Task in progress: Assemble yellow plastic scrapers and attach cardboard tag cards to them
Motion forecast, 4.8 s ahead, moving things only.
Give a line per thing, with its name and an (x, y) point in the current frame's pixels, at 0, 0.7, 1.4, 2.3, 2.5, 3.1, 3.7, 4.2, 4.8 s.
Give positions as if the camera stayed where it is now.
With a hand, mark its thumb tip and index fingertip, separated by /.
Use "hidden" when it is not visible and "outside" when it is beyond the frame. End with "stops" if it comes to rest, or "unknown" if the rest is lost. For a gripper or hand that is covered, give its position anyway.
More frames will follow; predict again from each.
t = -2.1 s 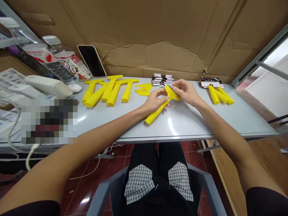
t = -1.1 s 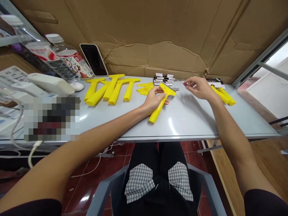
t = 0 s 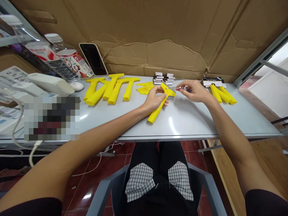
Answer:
right hand: (180, 91)/(176, 90) (179, 82)/(180, 86) (179, 89)/(179, 85) (174, 87)/(183, 86) (175, 89)/(182, 85) (176, 88)/(182, 86) (175, 89)/(180, 84) (177, 89)/(182, 83) (177, 87)/(184, 83)

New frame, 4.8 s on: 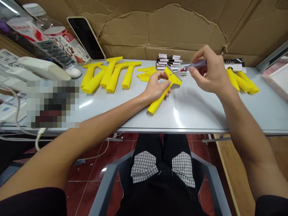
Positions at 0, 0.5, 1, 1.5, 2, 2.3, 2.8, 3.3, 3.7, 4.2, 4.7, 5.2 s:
right hand: (184, 71)/(194, 65) (183, 68)/(193, 69) (182, 70)/(193, 67) (181, 71)/(192, 68) (182, 70)/(193, 69) (182, 72)/(191, 68) (182, 73)/(191, 70) (183, 73)/(191, 69) (182, 71)/(192, 69) (182, 73)/(192, 68) (182, 71)/(191, 70) (181, 73)/(190, 70)

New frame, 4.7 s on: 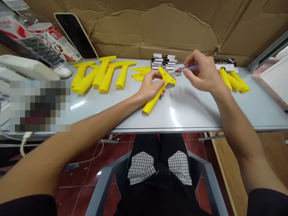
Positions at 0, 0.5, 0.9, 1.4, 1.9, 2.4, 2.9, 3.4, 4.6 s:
right hand: (176, 71)/(186, 69) (176, 73)/(184, 70) (178, 69)/(187, 74) (176, 69)/(186, 73) (176, 70)/(184, 73) (177, 72)/(185, 71) (176, 74)/(183, 73) (176, 72)/(185, 73) (180, 76)/(182, 74)

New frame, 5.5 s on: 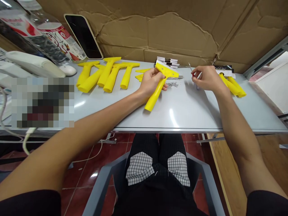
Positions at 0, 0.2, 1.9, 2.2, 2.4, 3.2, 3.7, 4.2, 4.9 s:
yellow plastic scraper: (158, 89) (158, 89) (166, 87) (167, 87) (167, 87) (166, 87) (168, 87) (187, 64) (183, 65)
small purple screwdriver: (195, 78) (199, 77) (201, 81) stops
black and white cardboard tag card: hidden hidden (164, 61) (164, 61) (164, 59) (164, 50) (153, 56) (165, 81) (168, 80)
left hand: (167, 74)/(163, 73) (167, 75)/(163, 74) (159, 49)/(155, 47) (161, 60)/(159, 53) unknown
right hand: (194, 80)/(190, 77) (198, 80)/(195, 78) (159, 85)/(165, 88) (159, 83)/(165, 88) (159, 83)/(166, 87) (160, 84)/(165, 87) (164, 85)/(166, 88) (185, 57)/(187, 66) (174, 66)/(180, 70)

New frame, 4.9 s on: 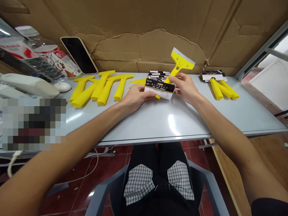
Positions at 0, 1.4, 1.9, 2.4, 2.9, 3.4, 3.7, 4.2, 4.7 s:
yellow plastic scraper: (173, 73) (147, 105) (157, 105) (158, 111) (157, 112) (159, 115) (160, 116) (163, 117) (163, 113)
black and white cardboard tag card: (159, 89) (154, 85) (158, 87) (159, 94) (158, 96) (158, 100) (156, 97) (160, 99) (160, 99)
left hand: (159, 93)/(157, 90) (158, 88)/(153, 86) (151, 82)/(149, 80) (152, 89)/(152, 90) (152, 91)/(152, 90) (151, 97)/(150, 96) (149, 95)/(149, 94) (152, 96)/(152, 97) (143, 104)/(144, 99)
right hand: (165, 74)/(171, 78) (158, 77)/(161, 82) (164, 82)/(167, 78) (163, 90)/(168, 90) (165, 92)/(166, 92) (165, 93)/(164, 94) (150, 109)/(151, 110) (159, 119)/(158, 118) (176, 106)/(177, 98)

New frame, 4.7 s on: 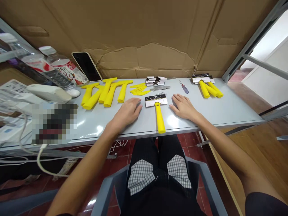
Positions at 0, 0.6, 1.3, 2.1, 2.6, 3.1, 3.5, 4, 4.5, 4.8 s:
yellow plastic scraper: (159, 112) (159, 112) (161, 118) (211, 73) (209, 76) (208, 79) (207, 81) (206, 86) stops
black and white cardboard tag card: (156, 100) (156, 100) (154, 102) (203, 69) (203, 72) (203, 74) (203, 76) stops
left hand: (142, 105)/(142, 100) (143, 112)/(142, 104) (142, 111)/(141, 103) (139, 112)/(141, 102) (126, 110)/(127, 106) (91, 110)/(85, 105) (114, 101)/(114, 95) (142, 82)/(142, 78) (135, 79)/(132, 77) (117, 74)/(110, 79)
right hand: (170, 105)/(172, 99) (171, 106)/(172, 98) (153, 107)/(155, 106) (207, 73)/(210, 70) unknown

